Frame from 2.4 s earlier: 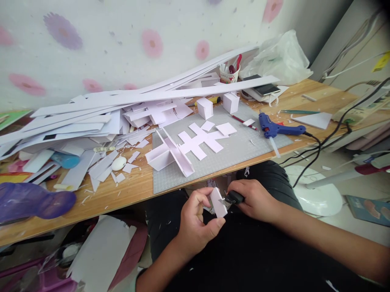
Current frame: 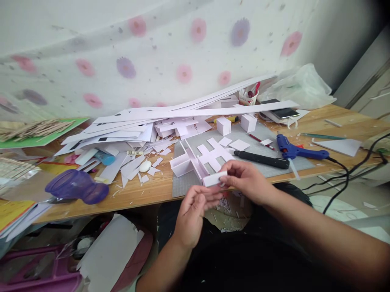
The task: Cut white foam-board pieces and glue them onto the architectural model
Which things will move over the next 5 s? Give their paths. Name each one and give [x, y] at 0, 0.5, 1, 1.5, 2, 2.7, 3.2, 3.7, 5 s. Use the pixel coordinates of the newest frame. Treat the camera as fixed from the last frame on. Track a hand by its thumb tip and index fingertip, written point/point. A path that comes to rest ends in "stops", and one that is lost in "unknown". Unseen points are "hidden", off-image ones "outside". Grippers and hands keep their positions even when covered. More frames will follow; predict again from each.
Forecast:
small white foam-board rectangle: [214, 179] [204, 170] [204, 172] [203, 175] [202, 172] [202, 171] [202, 173] [218, 174] [230, 194]
black utility knife: [262, 160] [262, 160] [262, 160] [262, 160] [262, 160] [262, 160] [262, 160] [262, 160] [254, 195]
left hand: [202, 193]/[210, 191] [196, 178]/[203, 175] [192, 179]/[202, 175] [193, 180]/[203, 174] [195, 180]/[203, 173] [198, 182]/[204, 176] [199, 181]/[204, 176] [199, 186]/[198, 175] [230, 191]/[232, 203]
right hand: [220, 179]/[223, 178] [209, 166]/[204, 166] [210, 165]/[205, 168] [206, 171]/[202, 172] [206, 173]/[206, 177] [207, 175]/[206, 178] [207, 176]/[206, 179] [222, 165]/[225, 166] [258, 198]/[244, 181]

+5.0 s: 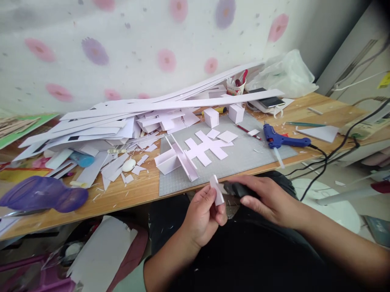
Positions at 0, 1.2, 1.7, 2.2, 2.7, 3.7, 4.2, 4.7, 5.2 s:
small white foam-board rectangle: [217, 191] [220, 195] [220, 197] [221, 200] [222, 203] [227, 205] [222, 202] [231, 205] [225, 201]
black utility knife: [239, 191] [242, 204] [242, 205] [243, 203] [244, 197] [243, 185] [247, 191] [248, 193] [247, 205]
left hand: [216, 187]/[219, 199] [219, 193]/[221, 203] [220, 194]/[221, 204] [220, 197]/[223, 206] [220, 200]/[224, 208] [221, 202]/[221, 210] [223, 199]/[216, 188] [224, 208]/[228, 211] [235, 222]/[222, 189]
right hand: [244, 192]/[231, 176] [241, 213]/[233, 198] [241, 217]/[233, 201] [243, 217]/[234, 200] [242, 207]/[235, 195] [230, 196]/[231, 194] [234, 201]/[234, 200] [235, 204]/[238, 205] [246, 209]/[245, 211]

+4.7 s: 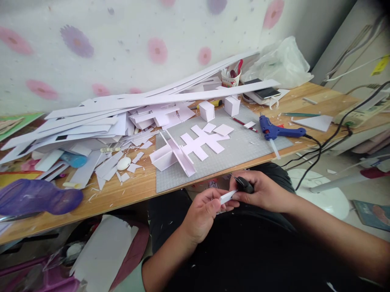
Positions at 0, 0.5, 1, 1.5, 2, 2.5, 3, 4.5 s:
small white foam-board rectangle: [227, 197] [222, 194] [223, 197] [224, 200] [225, 202] [224, 203] [222, 198] [215, 201]
black utility knife: [244, 185] [243, 197] [242, 197] [242, 191] [243, 193] [241, 191] [240, 197] [243, 177]
left hand: [220, 201]/[225, 204] [232, 214]/[218, 182] [232, 217]/[221, 184] [233, 221]/[223, 187] [235, 223]/[222, 189] [233, 223]/[223, 189] [230, 216]/[220, 186] [214, 213]/[220, 193]
right hand: [232, 196]/[235, 197] [243, 201]/[242, 202] [245, 197]/[244, 199] [246, 193]/[242, 193] [246, 193]/[244, 195] [245, 190]/[241, 191] [243, 195]/[242, 197] [235, 180]/[234, 175]

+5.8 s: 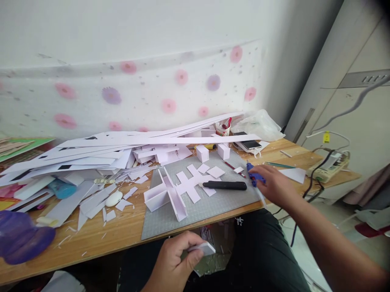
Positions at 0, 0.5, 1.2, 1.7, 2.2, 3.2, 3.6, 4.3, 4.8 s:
small white foam-board rectangle: [202, 249] [165, 220] [188, 242] [188, 247] [188, 251] [175, 243] [180, 238] [179, 236] [183, 234]
blue hot glue gun: [256, 175] [266, 175] [242, 235] [238, 236] [235, 238] [238, 240] [244, 234] [241, 236] [244, 232]
left hand: [204, 249]/[208, 248] [165, 223]/[164, 222] [181, 241]/[185, 244] [178, 242]/[187, 245] [177, 242]/[182, 247] [165, 236]/[170, 240] [172, 236]/[175, 243] [171, 235]/[173, 242] [174, 237]/[172, 246]
right hand: [257, 182]/[247, 175] [269, 182]/[265, 170] [230, 257]/[225, 241] [225, 257]/[220, 230] [221, 262]/[218, 252] [225, 262]/[222, 249] [229, 253]/[225, 233] [226, 258]/[226, 253] [228, 251]/[223, 238]

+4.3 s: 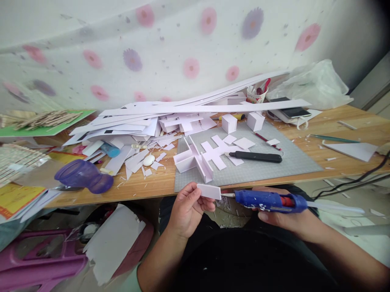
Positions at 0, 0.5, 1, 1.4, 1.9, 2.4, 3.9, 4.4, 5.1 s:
small white foam-board rectangle: [209, 191] [212, 190] [213, 191] [209, 189] [213, 186] [212, 183] [215, 186] [217, 185] [220, 191]
blue hot glue gun: [271, 200] [275, 197] [273, 193] [272, 198] [276, 199] [265, 210] [276, 198] [276, 200] [295, 186]
left hand: [202, 189]/[203, 195] [205, 191]/[201, 198] [205, 191]/[202, 199] [203, 191]/[200, 198] [211, 196]/[210, 202] [210, 190]/[208, 198] [212, 192]/[209, 202] [214, 192]/[212, 204] [214, 196]/[211, 206]
right hand: [257, 215]/[255, 211] [259, 210]/[252, 199] [256, 204]/[247, 189] [258, 211]/[251, 192] [255, 207]/[257, 208] [251, 213]/[250, 212] [257, 198]/[266, 204] [254, 202]/[262, 206] [272, 185]/[273, 181]

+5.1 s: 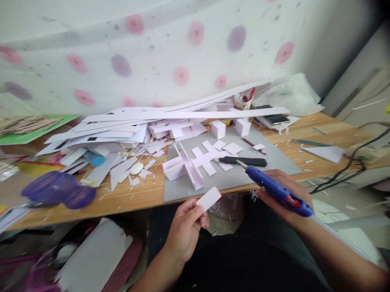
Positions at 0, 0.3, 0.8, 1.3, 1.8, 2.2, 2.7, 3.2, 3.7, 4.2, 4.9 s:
small white foam-board rectangle: [208, 200] [199, 196] [195, 199] [204, 190] [191, 173] stops
blue hot glue gun: [278, 191] [306, 147] [289, 149] [291, 156] stops
left hand: [203, 205]/[200, 215] [192, 202]/[192, 209] [186, 199]/[182, 201] [200, 184]/[198, 187] [187, 167]/[190, 170] [191, 173]/[193, 175] [189, 174]/[194, 174] [190, 174]/[193, 177] [190, 174]/[194, 175] [189, 175]/[193, 176] [190, 178]/[192, 177]
right hand: [258, 191]/[258, 186] [292, 152]/[290, 158] [297, 155]/[290, 147] [241, 176]/[232, 169] [203, 172]/[202, 173] [202, 171]/[202, 172] [203, 171]/[201, 172] [199, 176]/[196, 179] [198, 177]/[196, 180] [197, 179]/[195, 181] [197, 180]/[195, 184]

